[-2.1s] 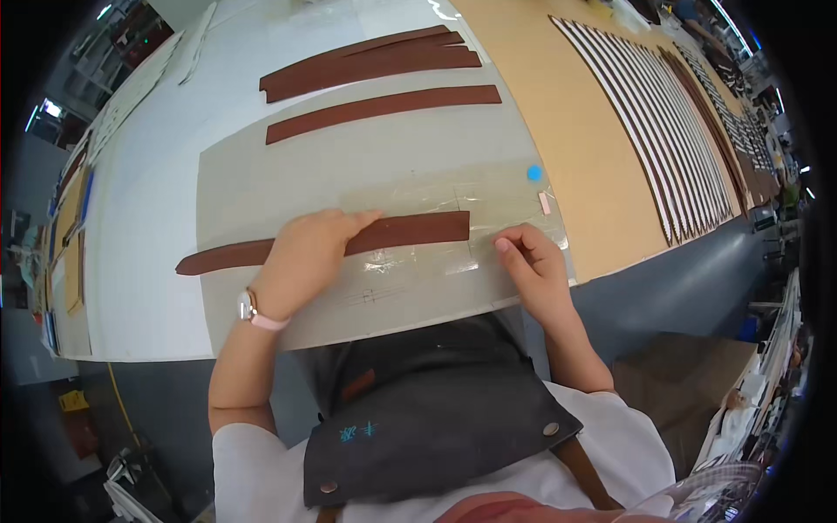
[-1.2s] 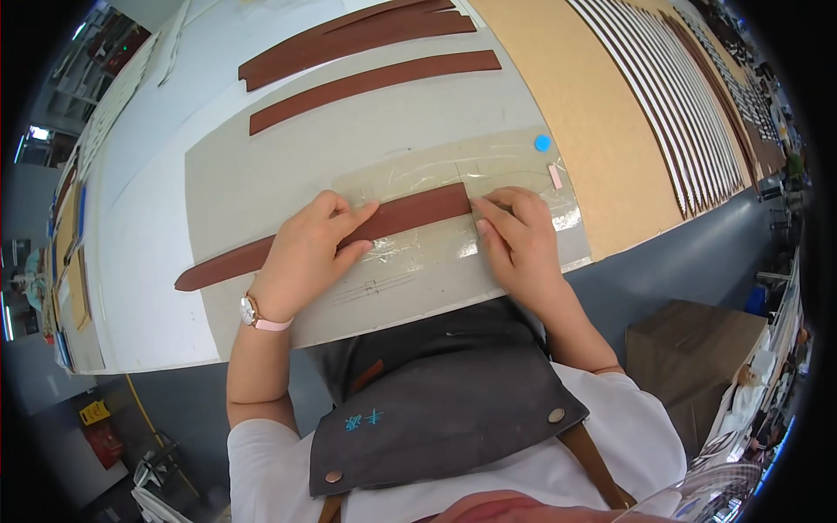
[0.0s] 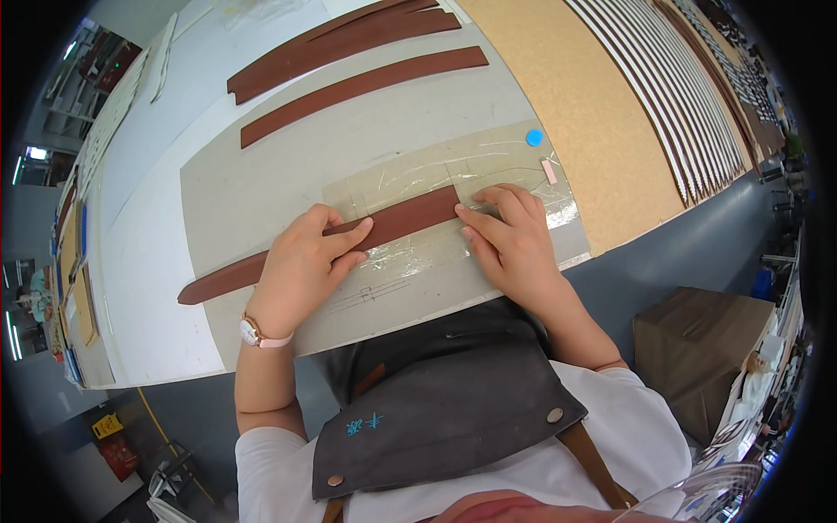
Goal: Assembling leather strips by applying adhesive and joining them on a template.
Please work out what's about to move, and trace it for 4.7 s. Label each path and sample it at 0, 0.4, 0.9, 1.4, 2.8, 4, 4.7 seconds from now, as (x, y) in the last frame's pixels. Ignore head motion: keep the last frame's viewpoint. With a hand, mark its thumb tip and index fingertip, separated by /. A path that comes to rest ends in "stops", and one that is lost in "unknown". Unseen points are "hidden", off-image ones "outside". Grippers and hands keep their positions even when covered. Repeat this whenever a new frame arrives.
brown leather strip with pointed end: (330, 239) (329, 240) (335, 238) (329, 240) (327, 245) (347, 229) (345, 230)
small blue chalk disc: (534, 137) (534, 137) (534, 137) (534, 137) (534, 132) (400, 257) hidden
left hand: (359, 258)/(368, 226) (359, 258)/(368, 227) (359, 259)/(375, 223) (356, 261)/(370, 224) (350, 258)/(367, 231) (339, 258)/(352, 229) (341, 256)/(355, 228)

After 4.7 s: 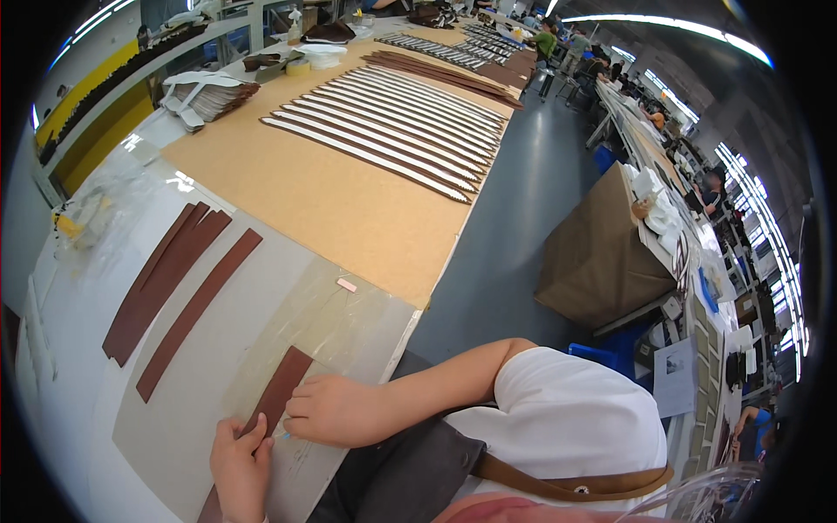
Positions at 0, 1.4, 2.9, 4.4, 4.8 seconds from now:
brown leather strip with pointed end: (255, 426) (250, 462) (249, 463) (269, 403) (270, 406)
small blue chalk disc: hidden (290, 412) hidden (298, 287) (298, 287)
left hand: (267, 447)/(260, 421) (278, 437)/(275, 417) (279, 436)/(278, 417) (199, 510)/(191, 482) outside
right hand: (307, 435)/(300, 426) (299, 413)/(288, 413) (279, 404)/(263, 401) (341, 360)/(320, 336) (339, 357)/(320, 335)

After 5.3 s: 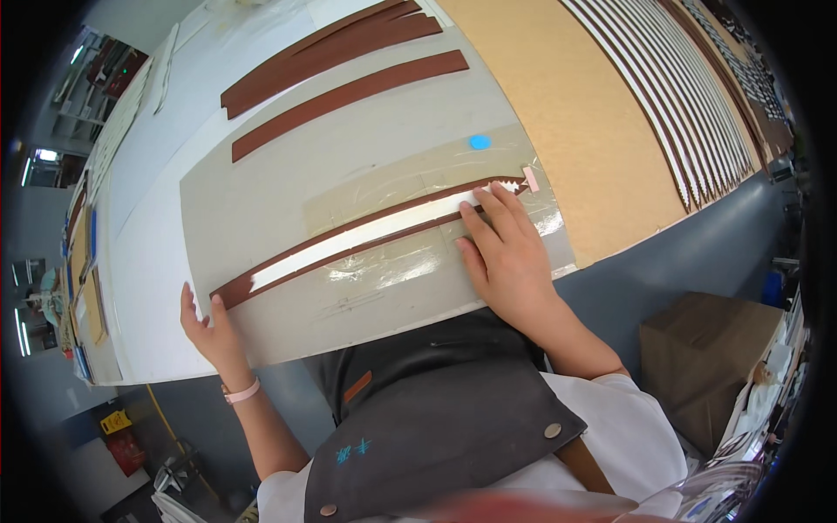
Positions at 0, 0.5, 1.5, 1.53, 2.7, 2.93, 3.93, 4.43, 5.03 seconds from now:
brown leather strip with pointed end: (370, 231) (361, 230) (368, 233) (367, 233) (376, 233) (373, 233) (360, 239) (328, 254) (328, 254)
left hand: (214, 297)/(191, 283) (391, 234)/(417, 215) (399, 242)/(428, 222) (398, 242)/(428, 221) (386, 239)/(428, 218) (387, 241)/(429, 218) (377, 258)/(400, 245) (377, 255)/(389, 221) (392, 253)/(409, 226)

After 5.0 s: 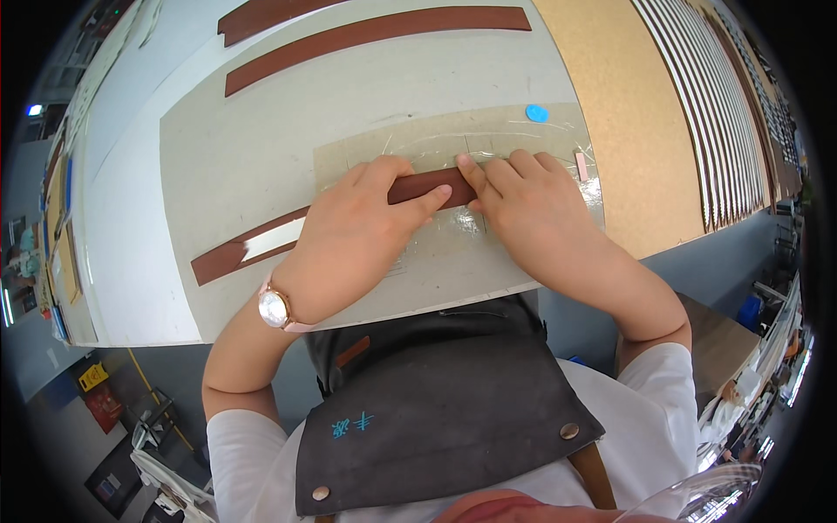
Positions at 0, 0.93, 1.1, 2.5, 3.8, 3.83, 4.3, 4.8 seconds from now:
brown leather strip with pointed end: (337, 214) (329, 217) (325, 218) (322, 223) (319, 222) (319, 222) (316, 217) (322, 233)
left hand: (414, 220)/(439, 192) (419, 217)/(441, 196) (419, 217)/(440, 196) (386, 230)/(414, 202) (400, 218)/(408, 189) (401, 217)/(410, 184) (407, 211)/(424, 163) (417, 202)/(436, 187)
right hand: (488, 204)/(466, 161) (463, 260)/(466, 168) (472, 264)/(469, 190) (466, 250)/(475, 191) (410, 271)/(406, 190) (410, 270)/(405, 191) (516, 170)/(511, 131) (489, 174)/(480, 220)

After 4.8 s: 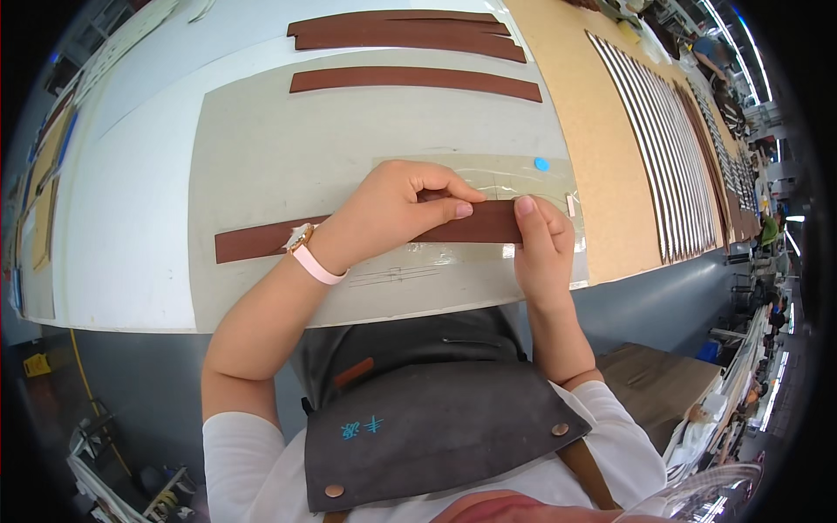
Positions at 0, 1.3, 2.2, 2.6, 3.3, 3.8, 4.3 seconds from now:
brown leather strip with pointed end: (371, 229) (383, 182) (364, 215) stops
left hand: (462, 212)/(477, 203) (465, 213)/(489, 177) (415, 205)/(449, 196) (434, 234)/(447, 199) (433, 235)/(442, 199) (428, 235)/(443, 199) (423, 234)/(439, 201)
right hand: (520, 196)/(504, 234) (536, 196)/(514, 243) (506, 244)/(503, 219) (498, 246)/(497, 222) (501, 245)/(500, 221) (491, 249)/(487, 220) (488, 248)/(487, 221)

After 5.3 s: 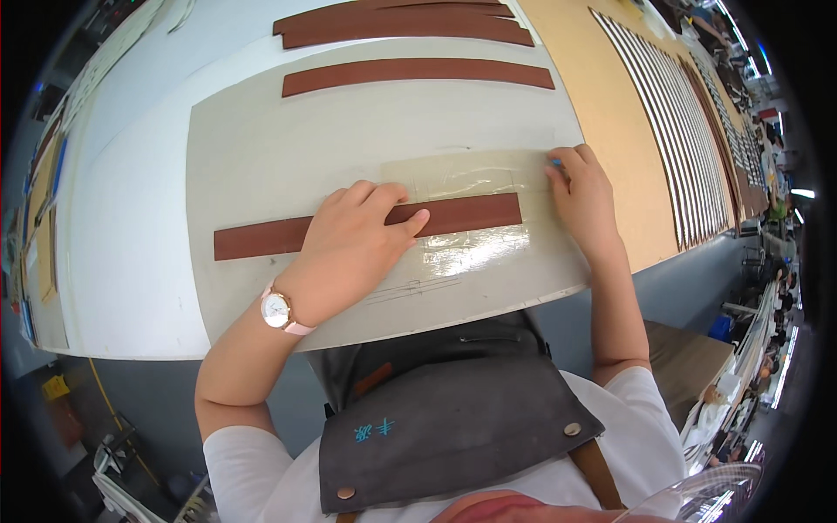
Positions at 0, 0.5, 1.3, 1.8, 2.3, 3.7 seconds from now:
small blue chalk disc: (556, 162) (564, 156) (561, 166) (538, 192) (546, 201) hidden
right hand: (552, 169)/(552, 151) (560, 162)/(562, 151) (559, 171)/(570, 171) (540, 196)/(547, 196) (545, 206)/(550, 204) (447, 245)/(440, 235)

